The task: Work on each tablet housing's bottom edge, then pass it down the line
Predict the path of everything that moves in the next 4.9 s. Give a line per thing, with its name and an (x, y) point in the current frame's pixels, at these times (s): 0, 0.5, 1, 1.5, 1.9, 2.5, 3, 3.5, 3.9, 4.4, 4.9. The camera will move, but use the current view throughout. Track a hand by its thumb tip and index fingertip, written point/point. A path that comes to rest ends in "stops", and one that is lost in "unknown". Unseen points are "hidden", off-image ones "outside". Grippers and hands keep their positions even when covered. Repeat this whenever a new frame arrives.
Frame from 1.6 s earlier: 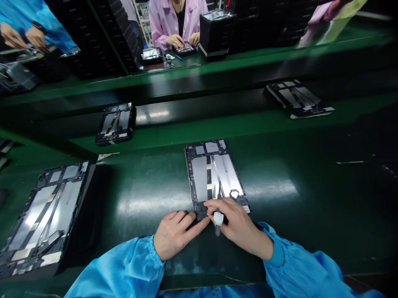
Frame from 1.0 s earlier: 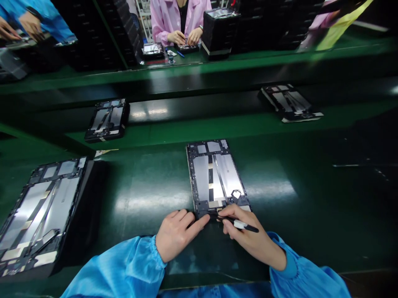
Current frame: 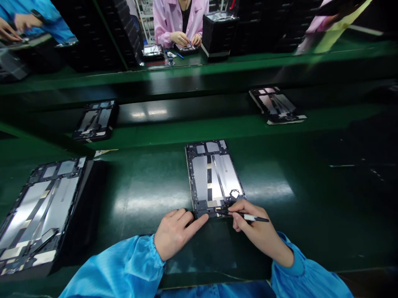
black tweezers with white tape: (248, 217) (237, 229) (243, 224) (239, 222) (240, 224) (244, 203) (219, 191) (219, 191) (219, 191) (220, 191) (236, 197)
left hand: (194, 222)/(206, 215) (195, 223)/(204, 218) (211, 252)/(221, 246) (214, 251)/(225, 247) (214, 251)/(225, 247) (210, 246)/(220, 241) (195, 224)/(201, 218) (194, 224)/(200, 218) (195, 223)/(201, 218) (193, 223)/(202, 217) (192, 222)/(204, 217)
right hand: (231, 212)/(229, 215) (222, 226)/(214, 224) (229, 230)/(229, 232) (224, 227)/(228, 231) (225, 227)/(229, 232) (226, 209)/(231, 215) (206, 197)/(211, 201) (206, 198)/(210, 200) (206, 199)/(210, 201) (206, 198)/(210, 202) (222, 199)/(226, 205)

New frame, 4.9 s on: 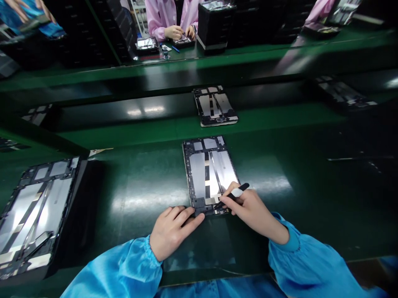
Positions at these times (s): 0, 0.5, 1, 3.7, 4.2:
black tweezers with white tape: (234, 194) (233, 193) (232, 193) (232, 183) (247, 172)
open tablet housing: (214, 105) (214, 105) (214, 105) (165, 107) (195, 147)
left hand: (190, 221)/(202, 214) (192, 221)/(203, 213) (194, 219)/(207, 212) (152, 101)/(147, 101) (177, 146)/(175, 146)
right hand: (219, 196)/(224, 202) (219, 197)/(223, 203) (219, 196)/(223, 203) (227, 178)/(213, 174) (240, 165)/(236, 158)

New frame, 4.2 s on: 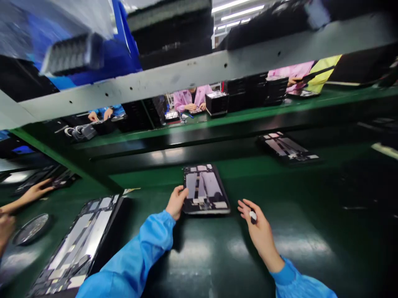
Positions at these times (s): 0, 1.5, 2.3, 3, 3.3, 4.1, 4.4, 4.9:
black tweezers with white tape: (252, 216) (223, 260) (219, 262) (240, 269) (243, 265) (235, 267) (253, 275) (247, 276)
open tablet housing: (205, 189) (217, 213) stops
left hand: (190, 187)/(189, 187) (205, 253)/(207, 255) (195, 261)/(204, 254) (198, 262)/(208, 254) (197, 261)/(208, 254) (196, 265)/(205, 258) outside outside
right hand: (243, 208)/(242, 201) (212, 251)/(203, 242) (216, 253)/(202, 241) (224, 260)/(217, 252) (226, 258)/(223, 259) (222, 262)/(219, 262) (237, 281)/(241, 285) (235, 280)/(240, 289)

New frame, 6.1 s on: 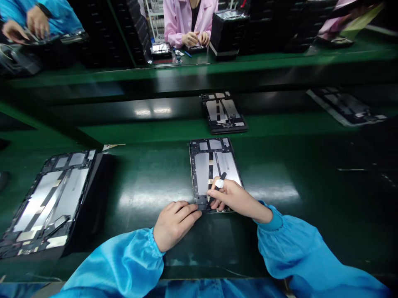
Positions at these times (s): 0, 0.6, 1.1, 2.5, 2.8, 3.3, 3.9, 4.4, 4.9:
black tweezers with white tape: (218, 185) (218, 184) (219, 185) (233, 190) (258, 182) (280, 189) (245, 178) (252, 183) (252, 207)
open tablet housing: (215, 173) (215, 173) (215, 173) (213, 173) (215, 174) (238, 134) (210, 110) stops
open tablet housing: (223, 112) (223, 112) (223, 112) (223, 112) (223, 112) (223, 112) (177, 113) (199, 169) (225, 186)
left hand: (196, 218)/(201, 213) (196, 217)/(201, 212) (194, 217)/(204, 211) (201, 214)/(212, 207) (198, 215)/(206, 206) (235, 153)/(237, 147) (163, 107)/(157, 106) (175, 159)/(170, 151) (191, 214)/(193, 191)
right hand: (205, 192)/(211, 194) (204, 192)/(210, 194) (205, 191)/(211, 194) (220, 192)/(225, 198) (241, 177)/(242, 185) (260, 180)/(255, 179) (237, 173)/(228, 172) (247, 176)/(237, 167) (240, 216)/(242, 182)

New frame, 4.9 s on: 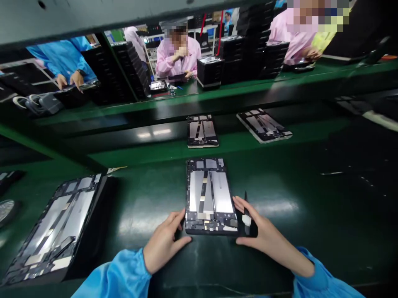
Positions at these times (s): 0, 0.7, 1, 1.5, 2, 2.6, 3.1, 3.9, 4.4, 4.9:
black tweezers with white tape: (246, 217) (218, 225) (216, 225) (213, 227) (213, 229) (228, 233) (234, 233) (243, 243) (250, 223) (214, 198)
open tablet housing: (210, 195) (206, 186) (206, 185) (208, 185) (209, 185) (209, 186) (210, 186) (212, 188) (212, 188) (208, 188)
left hand: (188, 229)/(189, 205) (201, 223)/(205, 224) (201, 223)/(200, 226) (199, 226)/(200, 226) (190, 231)/(201, 224) (193, 231)/(202, 223) (190, 232)/(200, 226) (221, 278)/(232, 272) (217, 270)/(229, 266) (192, 233)/(198, 227)
right hand: (236, 228)/(235, 194) (208, 219)/(199, 213) (207, 221)/(198, 213) (210, 220)/(197, 212) (211, 219)/(196, 213) (216, 229)/(210, 225) (219, 229)/(213, 226) (231, 248)/(236, 253) (231, 225)/(237, 233) (202, 205)/(208, 207)

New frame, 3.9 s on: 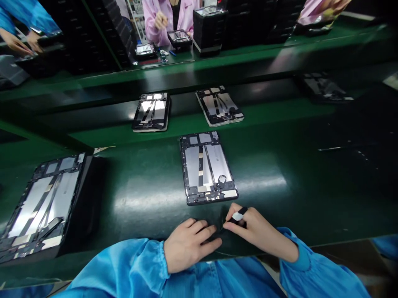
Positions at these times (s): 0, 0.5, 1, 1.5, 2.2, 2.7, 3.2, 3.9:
black tweezers with white tape: (236, 217) (244, 199) (209, 176) (209, 176) (209, 177) (224, 181) stops
left hand: (213, 246)/(223, 241) (209, 240)/(221, 237) (186, 210)/(192, 204) (186, 210)/(192, 204) (185, 210)/(192, 204) (185, 209)/(195, 202) stops
right hand: (223, 222)/(228, 225) (225, 202)/(230, 208) (196, 183)/(202, 185) (196, 184)/(202, 186) (196, 183)/(201, 186) (211, 183)/(215, 187) stops

